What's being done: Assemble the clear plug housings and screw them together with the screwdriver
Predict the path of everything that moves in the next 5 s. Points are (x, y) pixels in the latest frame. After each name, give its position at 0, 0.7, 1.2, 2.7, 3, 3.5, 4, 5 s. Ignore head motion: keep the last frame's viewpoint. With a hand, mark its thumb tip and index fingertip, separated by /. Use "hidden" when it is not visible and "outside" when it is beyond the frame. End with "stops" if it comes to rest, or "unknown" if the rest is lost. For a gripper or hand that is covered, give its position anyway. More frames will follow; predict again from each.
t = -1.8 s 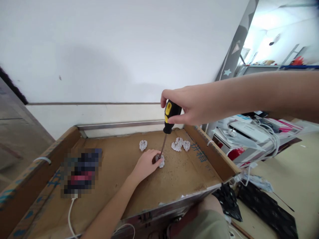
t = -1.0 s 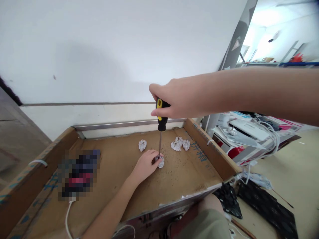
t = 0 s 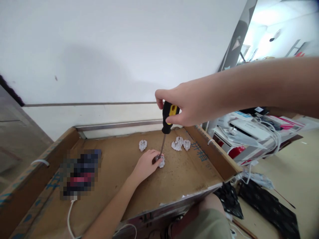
black and yellow screwdriver: (167, 125) (164, 124) (162, 125) (197, 140) (188, 140) (207, 147) (185, 107) (174, 110)
clear plug housing: (160, 161) (160, 160) (161, 160) hidden (154, 144) stops
clear plug housing: (176, 146) (176, 146) (176, 146) (176, 146) (177, 146) (162, 159) stops
left hand: (162, 158)/(163, 157) (162, 158)/(163, 157) (161, 158)/(164, 157) (161, 143)/(164, 139) (179, 146)/(179, 145) (164, 159)/(164, 153) (165, 164)/(162, 154) (163, 162)/(163, 153)
right hand: (170, 119)/(165, 106) (166, 123)/(159, 105) (160, 122)/(157, 101) (202, 144)/(203, 133) (176, 122)/(182, 122) (212, 124)/(217, 130) (184, 76)/(192, 89) (174, 87)/(180, 97)

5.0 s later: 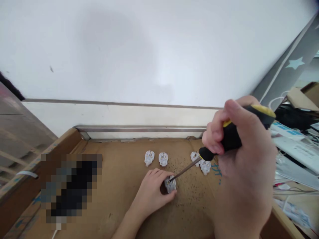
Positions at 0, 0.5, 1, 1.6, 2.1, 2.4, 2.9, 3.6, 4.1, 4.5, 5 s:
black and yellow screwdriver: (217, 147) (213, 200) hidden hidden hidden hidden hidden hidden hidden hidden hidden
clear plug housing: (170, 185) (171, 195) (169, 228) (166, 236) (166, 236) (166, 233) (167, 234) (167, 235) (168, 233) stops
left hand: (174, 192)/(174, 177) (174, 193)/(173, 178) (172, 221)/(171, 204) (168, 234)/(168, 212) (168, 233)/(169, 212) (169, 232)/(169, 212) stops
right hand: (226, 101)/(232, 120) (215, 132)/(229, 151) unknown

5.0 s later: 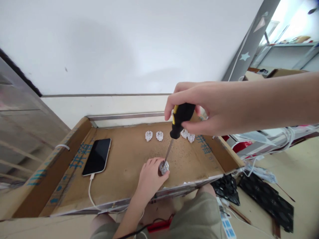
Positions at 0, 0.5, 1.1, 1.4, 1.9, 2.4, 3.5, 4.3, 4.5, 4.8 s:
right hand: (187, 125)/(169, 119) (182, 125)/(168, 121) (182, 127)/(165, 123) (183, 127)/(166, 121) (183, 129)/(169, 127) (187, 126)/(169, 124) (187, 127)/(170, 125) (184, 129)/(171, 128) (181, 132)/(166, 126) (189, 129)/(174, 123)

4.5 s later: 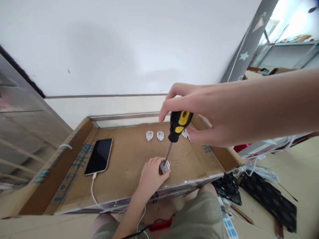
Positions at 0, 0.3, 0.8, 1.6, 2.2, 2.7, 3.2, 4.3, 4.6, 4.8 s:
black and yellow screwdriver: (175, 133) (179, 132) (177, 136) (172, 132) (176, 132) (181, 128) (183, 128) (182, 124) stops
clear plug housing: (165, 167) (165, 166) (165, 168) (166, 168) (166, 166) (169, 162) (171, 162) (174, 159) stops
left hand: (167, 170)/(166, 162) (166, 171)/(166, 162) (166, 171)/(166, 162) (167, 170)/(166, 162) (167, 170)/(166, 162) (168, 167)/(167, 160) (152, 156)/(147, 145) (168, 164)/(168, 157) (168, 161)/(168, 161) (168, 161)/(168, 162)
right hand: (181, 131)/(166, 125) (189, 128)/(174, 122) (186, 130)/(172, 132) (173, 128)/(160, 122) (185, 130)/(167, 125) (182, 123)/(170, 116) (185, 121)/(176, 116) (178, 116)/(168, 109) (183, 120)/(173, 107) (185, 123)/(172, 109)

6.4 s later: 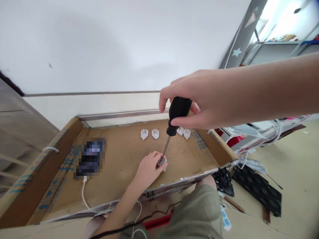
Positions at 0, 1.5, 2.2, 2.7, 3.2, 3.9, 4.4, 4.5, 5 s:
black and yellow screwdriver: (172, 127) (173, 126) (180, 127) (190, 120) (184, 139) (180, 149) stops
clear plug housing: (162, 163) (163, 161) (163, 162) (162, 156) (161, 155) (161, 155) (163, 147) (163, 141) (163, 139)
left hand: (165, 163)/(164, 162) (165, 163)/(164, 162) (165, 163)/(165, 160) (162, 152)/(162, 149) (150, 150)/(151, 147) (138, 140)/(140, 135) (141, 141)/(143, 137) (143, 142)/(146, 139) (152, 139)/(154, 133)
right hand: (179, 123)/(163, 112) (188, 90)/(189, 97) (196, 111)/(204, 108) (213, 121)/(196, 108) unknown

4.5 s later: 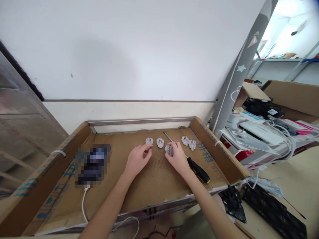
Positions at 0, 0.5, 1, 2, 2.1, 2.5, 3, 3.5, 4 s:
clear plug housing: (169, 150) (169, 148) (165, 148) (164, 149) (164, 149) (167, 155) (167, 159) stops
small clear plug cover: hidden hidden hidden hidden hidden (175, 143) (172, 143) (169, 143) (164, 147)
left hand: (149, 150)/(152, 147) (158, 147)/(161, 141) (163, 157)/(165, 144) (165, 156)/(164, 145) (166, 157)/(164, 145) (172, 165)/(166, 150) (169, 159)/(166, 149) (164, 152)/(165, 146) (161, 150)/(161, 149)
right hand: (167, 152)/(168, 147) (169, 150)/(170, 142) (166, 151)/(166, 142) (167, 151)/(166, 144) (167, 150)/(167, 143) (173, 145)/(174, 139) (174, 144)/(175, 138) (172, 144)/(171, 141) (166, 147)/(165, 145)

